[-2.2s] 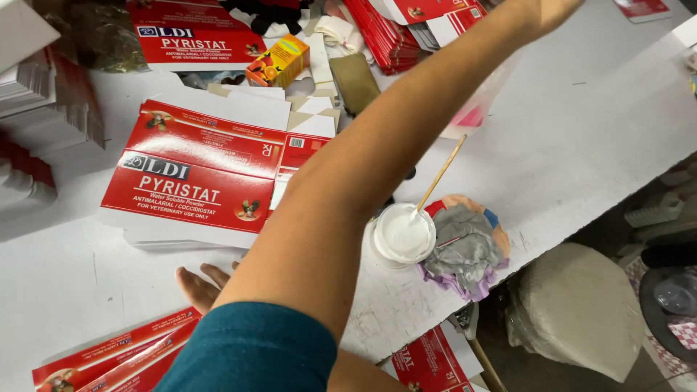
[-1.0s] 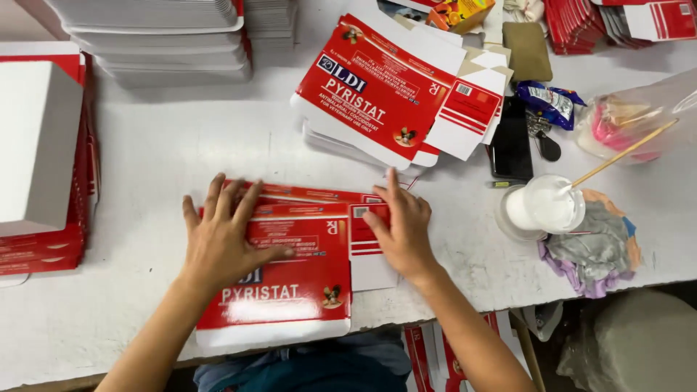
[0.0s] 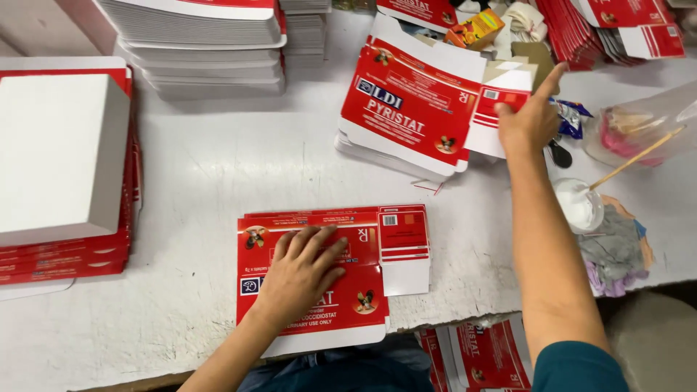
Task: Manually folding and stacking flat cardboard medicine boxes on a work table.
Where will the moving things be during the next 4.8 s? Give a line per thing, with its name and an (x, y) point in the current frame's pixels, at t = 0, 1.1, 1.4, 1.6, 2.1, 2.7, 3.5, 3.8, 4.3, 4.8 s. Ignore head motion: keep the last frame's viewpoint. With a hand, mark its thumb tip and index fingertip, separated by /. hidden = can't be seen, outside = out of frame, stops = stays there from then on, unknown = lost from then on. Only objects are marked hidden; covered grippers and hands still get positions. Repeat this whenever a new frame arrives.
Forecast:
red and white Pyristat carton: (423, 98) (349, 283) (328, 265) (335, 269) (333, 268) (332, 269) (330, 270) (333, 268) (321, 270) (350, 287)
left hand: (342, 270)/(340, 239) (266, 213)/(273, 229) (278, 238)/(259, 206) (307, 258)/(261, 211) (314, 266)/(264, 210) (312, 269)/(263, 217) (314, 270)/(262, 222) (314, 271)/(259, 223) (286, 247)/(257, 216) (278, 230)/(283, 221)
right hand: (499, 105)/(570, 62) (453, 202)/(427, 183) (411, 219)/(431, 171) (411, 219)/(451, 172) (537, 207)/(565, 189) (550, 208)/(560, 193) (398, 222)/(399, 189) (297, 237)/(281, 209) (387, 207)/(410, 162) (407, 204)/(417, 164)

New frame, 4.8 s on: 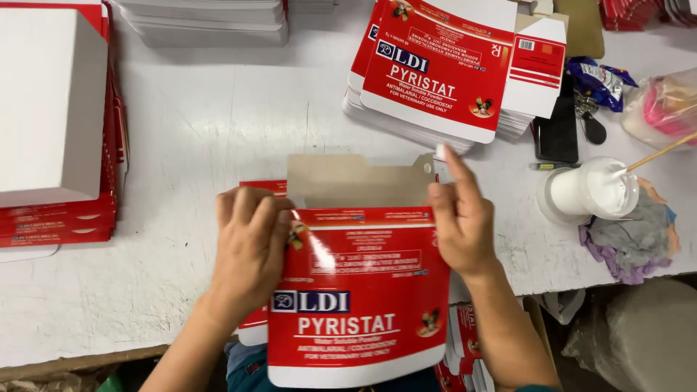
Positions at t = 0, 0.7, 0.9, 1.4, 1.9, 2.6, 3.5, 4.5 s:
red and white Pyristat carton: (359, 278) (333, 266) (342, 256) (334, 263) (326, 268) (326, 268) (326, 268) hidden
red and white Pyristat carton: (449, 65) (449, 65) (449, 65) (449, 65) (449, 58) (388, 141) (359, 251) (336, 260)
left hand: (281, 212)/(286, 202) (326, 238)/(272, 182) (327, 238)/(268, 180) (309, 209)/(270, 185) (328, 234)/(334, 207) (260, 200)/(292, 183) (262, 185)/(271, 179) (313, 248)/(251, 190)
right hand: (428, 188)/(443, 142) (380, 234)/(372, 205) (446, 193)/(485, 159) (425, 183)/(439, 141) (445, 123)/(463, 58) (438, 213)/(440, 175) (459, 190)/(452, 151) (419, 213)/(460, 169)

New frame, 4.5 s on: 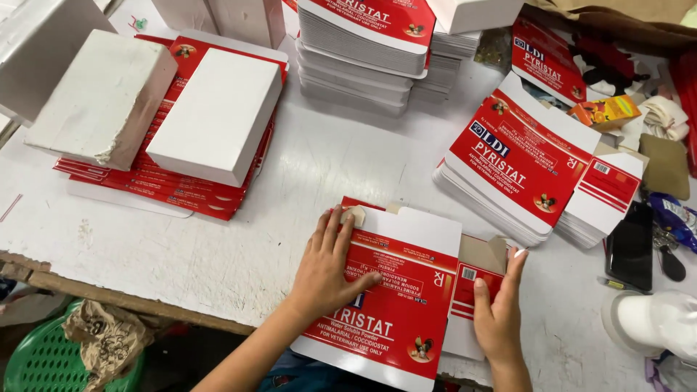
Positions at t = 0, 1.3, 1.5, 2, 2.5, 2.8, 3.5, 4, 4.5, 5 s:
red and white Pyristat carton: (394, 296) (392, 299) (392, 299) (394, 301) (394, 297) (396, 295) (395, 292) (389, 290) (419, 317) (396, 297)
left hand: (378, 278)/(346, 215) (381, 298)/(337, 225) (380, 298)/(336, 227) (380, 300)/(338, 230) (379, 296)/(339, 231) (380, 297)/(340, 232) (380, 295)/(335, 230) (376, 285)/(334, 234) (376, 244)/(380, 225) (385, 267)/(355, 215)
right hand: (480, 280)/(527, 250) (514, 282)/(556, 254) (532, 286)/(579, 252) (553, 296)/(587, 248) (486, 282)/(506, 246) (486, 283)/(505, 249) (389, 265)/(388, 223) (429, 254)/(444, 215) (512, 271)/(557, 237) (443, 245)/(440, 205)

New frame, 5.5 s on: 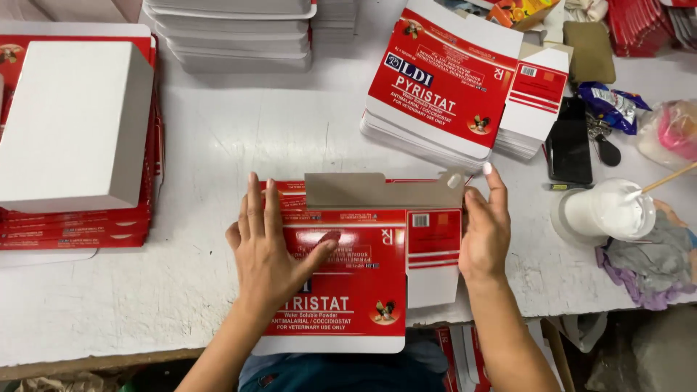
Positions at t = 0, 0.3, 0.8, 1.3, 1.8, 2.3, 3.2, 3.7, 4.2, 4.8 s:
clear plastic bag with pink contents: (669, 133) (669, 133) (669, 133) (669, 133) (669, 133) (669, 133) hidden hidden (692, 111) outside
red and white Pyristat carton: (348, 267) (342, 293) (333, 272) (331, 282) (331, 282) hidden hidden hidden hidden hidden
red and white Pyristat carton: (453, 78) (453, 78) (453, 78) (459, 67) (318, 258) (335, 272) (325, 264) (329, 265) (335, 266) (328, 267)
left hand: (332, 244)/(272, 186) (317, 216)/(288, 199) (340, 238)/(326, 196) (341, 250)/(344, 221) (220, 234)/(220, 220) (266, 213)/(271, 219) (296, 259)/(250, 207) (297, 259)/(254, 205) (304, 260)/(256, 209) (305, 256)/(259, 203)
right hand: (470, 199)/(500, 166) (450, 202)/(448, 165) (476, 127)/(531, 82) (579, 88)/outside (436, 215)/(478, 152) (473, 213)/(451, 187) unknown

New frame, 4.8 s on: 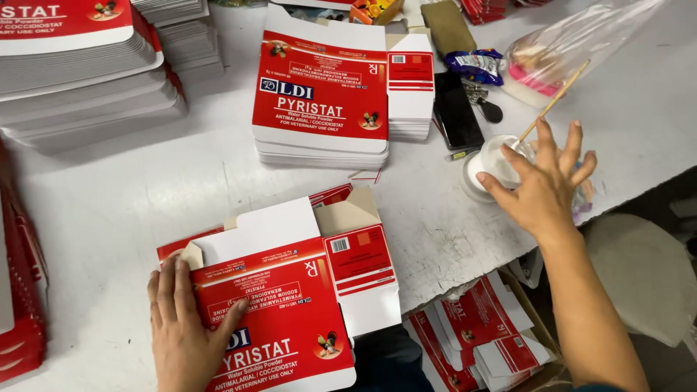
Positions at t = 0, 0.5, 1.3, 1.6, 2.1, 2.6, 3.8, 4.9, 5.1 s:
red and white Pyristat carton: (278, 303) (275, 298) (282, 295) (281, 298) (282, 299) (279, 300) (268, 316) (271, 330) (269, 313)
left hand: (245, 303)/(179, 264) (244, 299)/(179, 262) (250, 299)/(183, 262) (250, 297)/(185, 262) (251, 293)/(181, 264) (247, 291)/(174, 268) (184, 277)/(178, 266) (221, 260)/(193, 249) (229, 261)/(187, 245)
right hand: (481, 181)/(503, 158) (485, 179)/(503, 164) (398, 215)/(397, 184) (367, 230)/(363, 198) (293, 257)/(275, 219) (261, 265)/(238, 237) (305, 213)/(293, 170) (352, 211)/(345, 171) (340, 204)/(347, 166)

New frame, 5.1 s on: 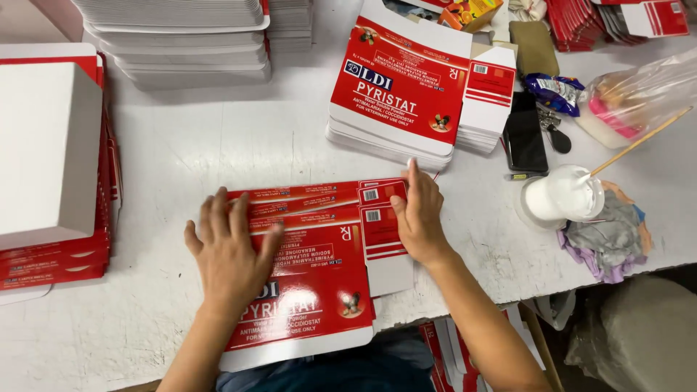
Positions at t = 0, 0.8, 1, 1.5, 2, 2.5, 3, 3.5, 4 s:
red and white Pyristat carton: (412, 78) (414, 65) (315, 186) (285, 274) (314, 287) (315, 264) (320, 268) (317, 264) (310, 266)
left hand: (279, 227)/(241, 204) (323, 257)/(316, 219) (274, 262)/(272, 244) (164, 257)/(178, 261) (233, 228)/(240, 226) (297, 264)/(237, 211) (298, 264)/(240, 217) (295, 262)/(228, 216) (292, 262)/(224, 225)
right hand: (393, 195)/(408, 159) (521, 60)/outside (476, 162)/(546, 91) (411, 225)/(443, 161) (424, 228)/(419, 204) (407, 214)/(430, 167) (404, 220)/(421, 176) (275, 233)/(241, 209) (324, 213)/(296, 177)

